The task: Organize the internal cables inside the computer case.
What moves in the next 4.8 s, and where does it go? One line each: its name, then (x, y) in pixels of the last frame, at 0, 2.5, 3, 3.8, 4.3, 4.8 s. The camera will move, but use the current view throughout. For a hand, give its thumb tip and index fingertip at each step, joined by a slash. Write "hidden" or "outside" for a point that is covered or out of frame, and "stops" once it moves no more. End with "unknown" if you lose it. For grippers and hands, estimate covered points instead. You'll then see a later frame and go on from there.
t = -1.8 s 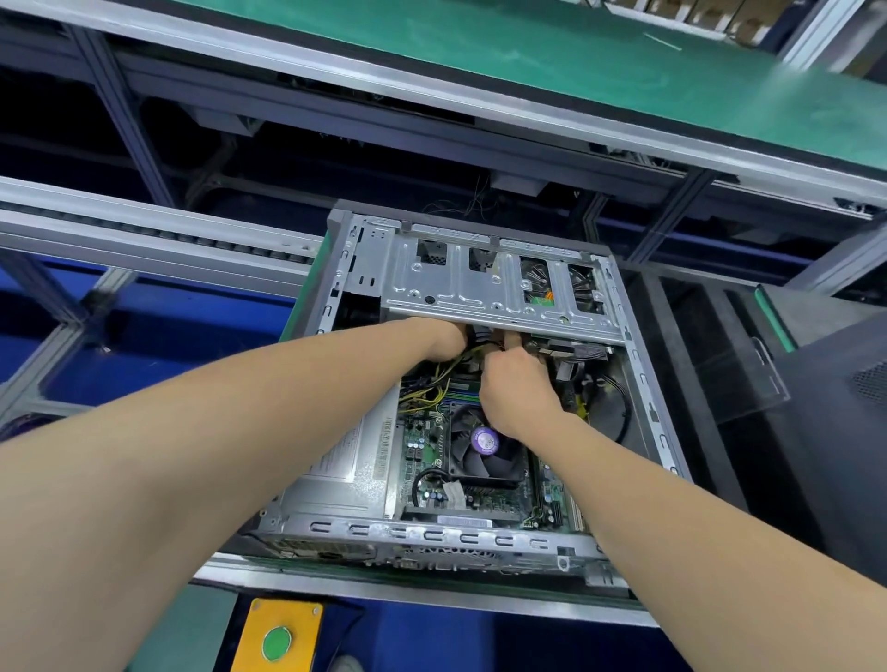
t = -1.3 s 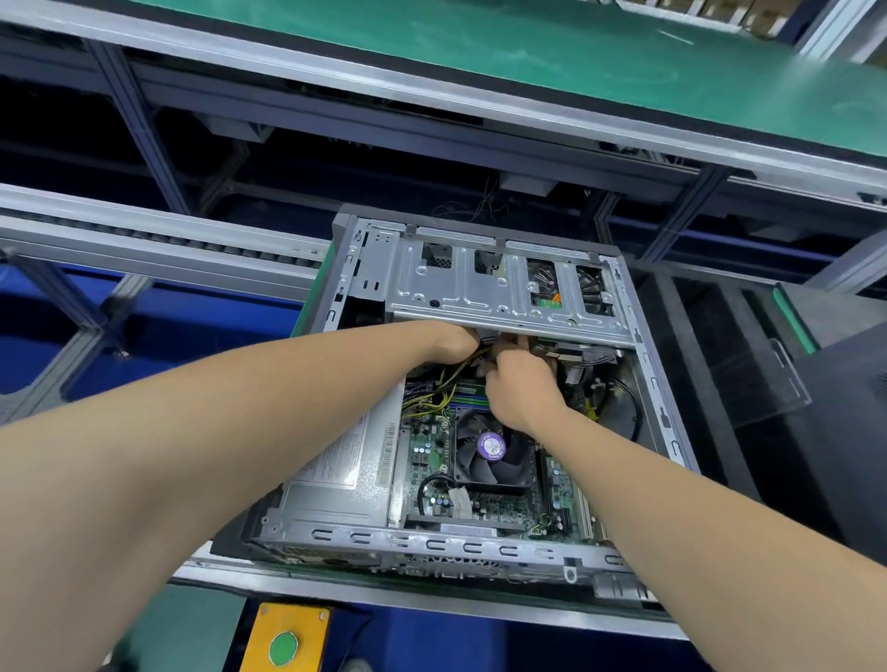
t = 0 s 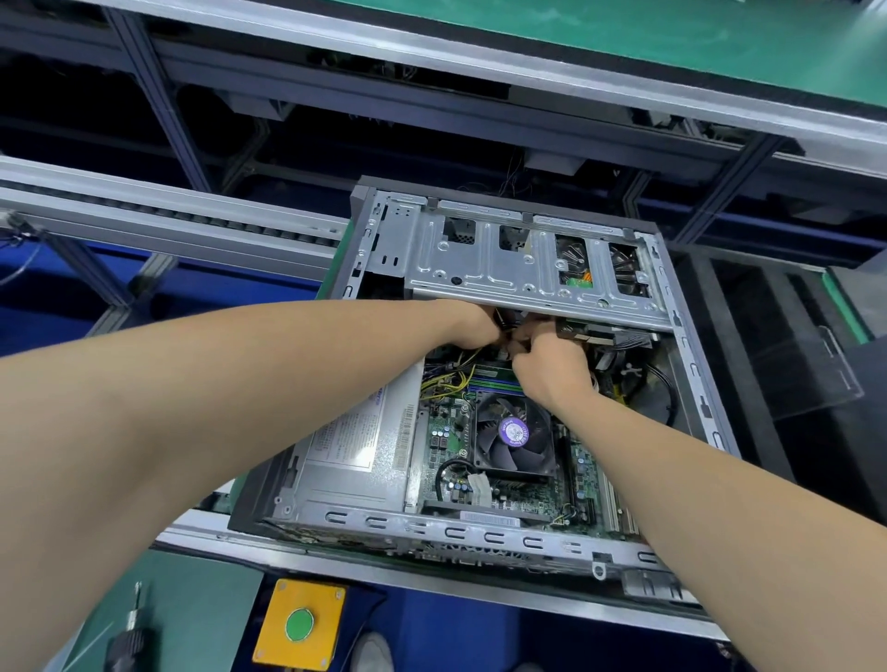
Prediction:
yellow and black power cable bundle: (478, 355) (482, 357) (476, 359) (497, 373) (506, 346) (492, 356)
right hand: (524, 354)/(524, 342) (538, 357)/(535, 368) (533, 362)/(534, 366) (520, 403)/(509, 355) (521, 482)/(510, 395) (517, 383)/(509, 352)

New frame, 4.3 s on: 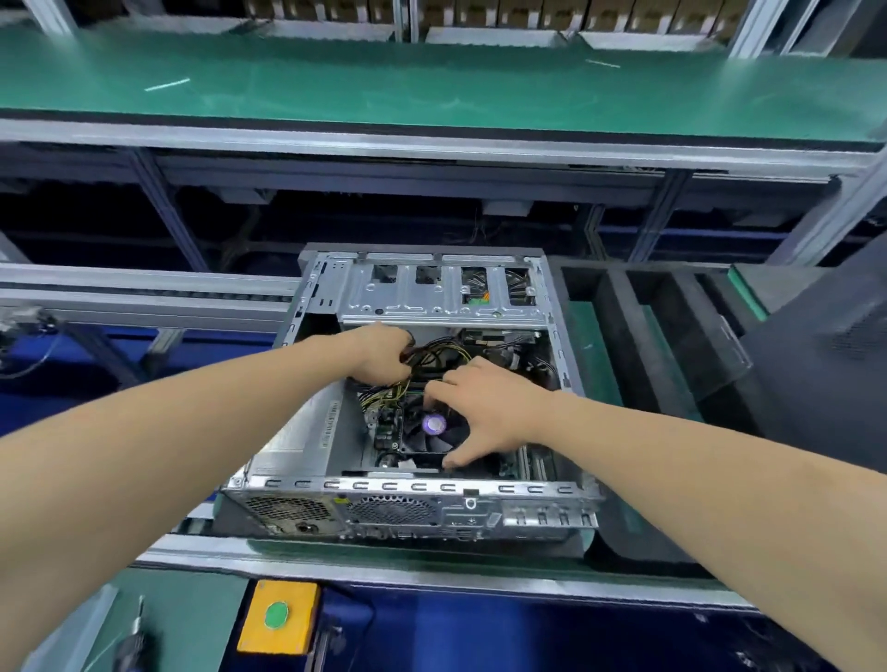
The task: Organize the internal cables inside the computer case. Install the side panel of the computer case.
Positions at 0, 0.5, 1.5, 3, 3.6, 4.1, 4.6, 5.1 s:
yellow and black power cable bundle: (420, 356) (407, 364) (382, 399) (388, 395) (399, 393) stops
left hand: (409, 367)/(405, 350) (369, 370)/(396, 376) (446, 383)/(441, 384) (462, 375)/(448, 387) (352, 316)/(358, 343) outside unknown
right hand: (438, 460)/(430, 395) (434, 385)/(432, 363) (467, 437)/(461, 425) (460, 455)/(504, 437) (351, 363)/(374, 379) outside unknown

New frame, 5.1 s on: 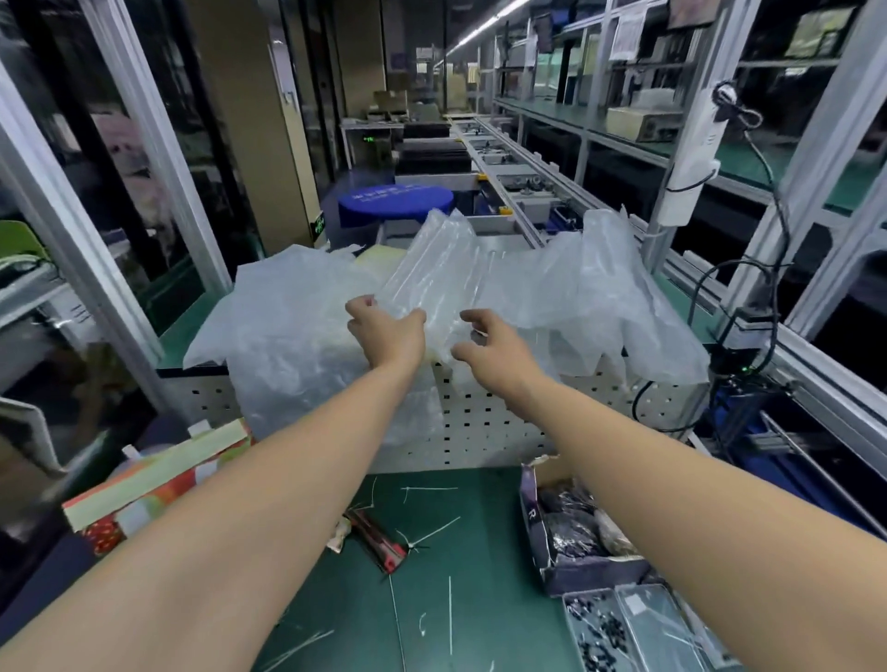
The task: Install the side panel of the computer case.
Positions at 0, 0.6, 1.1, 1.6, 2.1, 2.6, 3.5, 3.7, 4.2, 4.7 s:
clear inflated air cushion: (432, 277) (378, 246) (542, 224) (881, 322) outside hidden hidden hidden outside outside
left hand: (419, 315)/(378, 303) (295, 277)/(276, 272) (387, 299)/(380, 306) (882, 365)/(859, 358) unknown
right hand: (457, 347)/(462, 312) (454, 347)/(460, 316) (511, 221)/(506, 241) (886, 376)/outside unknown

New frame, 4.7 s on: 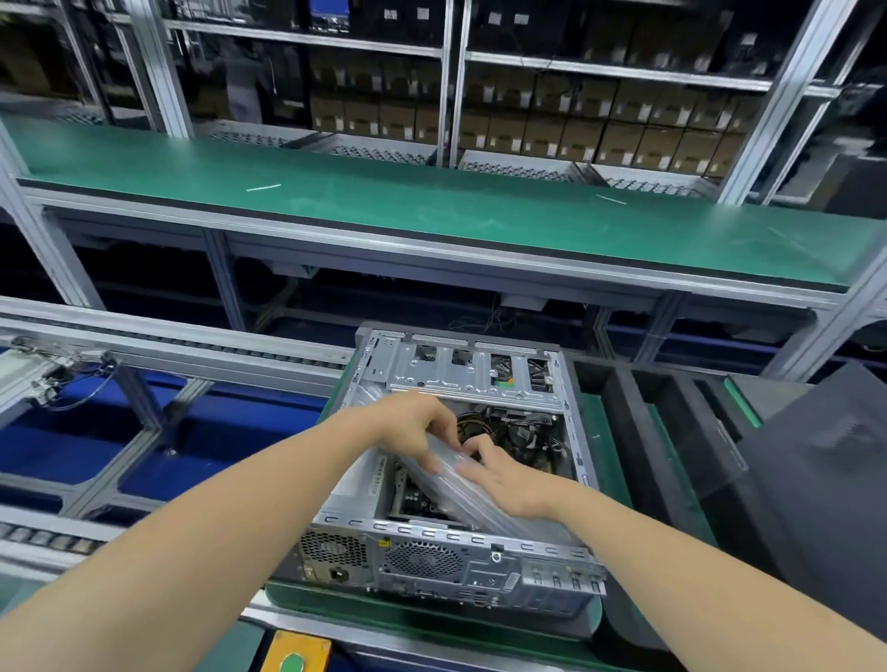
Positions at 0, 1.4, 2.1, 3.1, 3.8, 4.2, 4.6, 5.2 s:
white zip tie: hidden hidden outside outside (113, 387) (419, 366) (480, 414) (504, 426)
left hand: (445, 468)/(451, 451) outside outside outside (55, 419)/(78, 427) (405, 364)/(403, 364) (443, 400)/(450, 394) (471, 422)/(477, 409)
right hand: (446, 472)/(459, 447) outside outside outside (116, 387)/(115, 395) (434, 368)/(436, 369) (532, 422)/(520, 434) (539, 469)/(534, 447)

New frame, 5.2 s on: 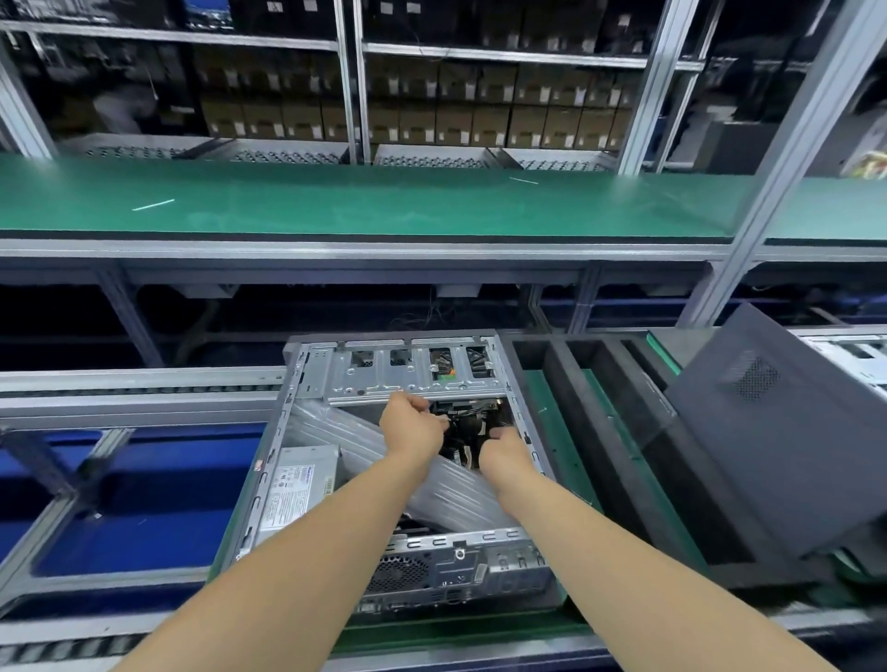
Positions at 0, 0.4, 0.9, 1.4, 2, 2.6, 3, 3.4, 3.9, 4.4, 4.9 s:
white zip tie: (452, 418) (454, 426) (461, 421) (452, 408) (469, 403) (464, 399) stops
left hand: (418, 420)/(422, 406) (427, 422)/(428, 412) (450, 412)/(448, 413) (455, 407)/(445, 398) (467, 407)/(464, 402) (462, 411)/(458, 401) (460, 409)/(454, 400) (462, 411)/(456, 403) (468, 410)/(464, 403) (452, 407)/(460, 397) (450, 408)/(459, 398)
right hand: (492, 454)/(484, 433) (476, 431)/(466, 432) (473, 438)/(455, 434) (486, 440)/(490, 436) (480, 404)/(475, 409) (472, 401)/(469, 399) (477, 401)/(469, 401) (478, 402)/(469, 402) (477, 400)/(469, 399) (467, 398)/(465, 397) (465, 402)/(465, 406)

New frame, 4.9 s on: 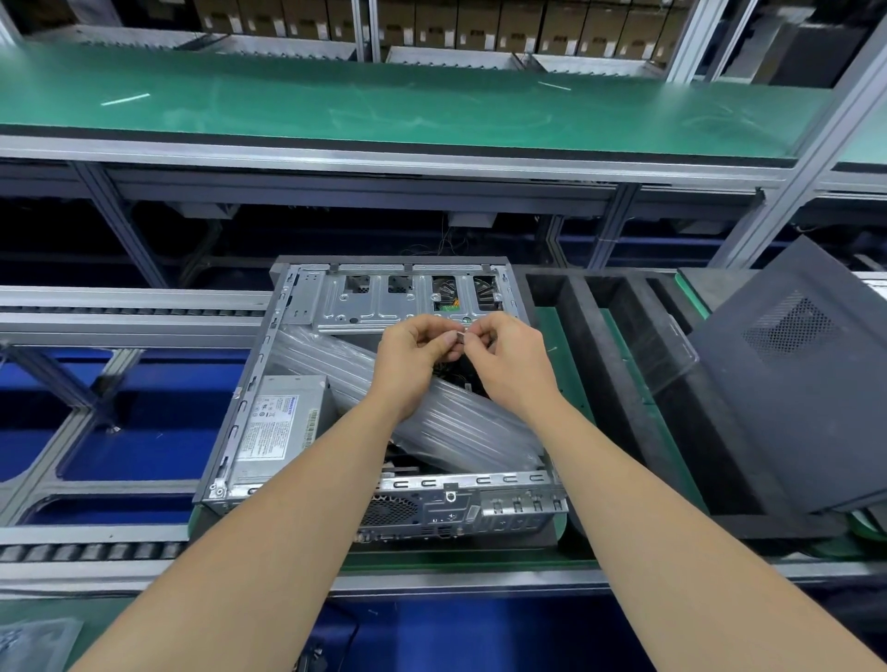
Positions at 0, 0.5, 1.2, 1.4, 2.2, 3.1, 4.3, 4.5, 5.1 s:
white zip tie: (462, 333) (462, 332) (466, 335) (464, 332) (465, 337) (454, 330) (406, 338) (409, 346) (444, 354)
left hand: (451, 341)/(462, 331) (453, 343)/(461, 332) (462, 343)/(461, 334) (455, 342)/(457, 334) (455, 344)/(460, 335) (416, 306)/(417, 298) (377, 330)/(372, 330) (383, 338)/(381, 335) (421, 352)/(420, 345)
right hand: (468, 336)/(467, 340) (468, 337)/(464, 346) (473, 337)/(473, 337) (474, 333)/(472, 336) (470, 342)/(472, 351) (455, 336)/(453, 343) (474, 377)/(464, 359) (472, 387)/(456, 361) (474, 372)/(455, 359)

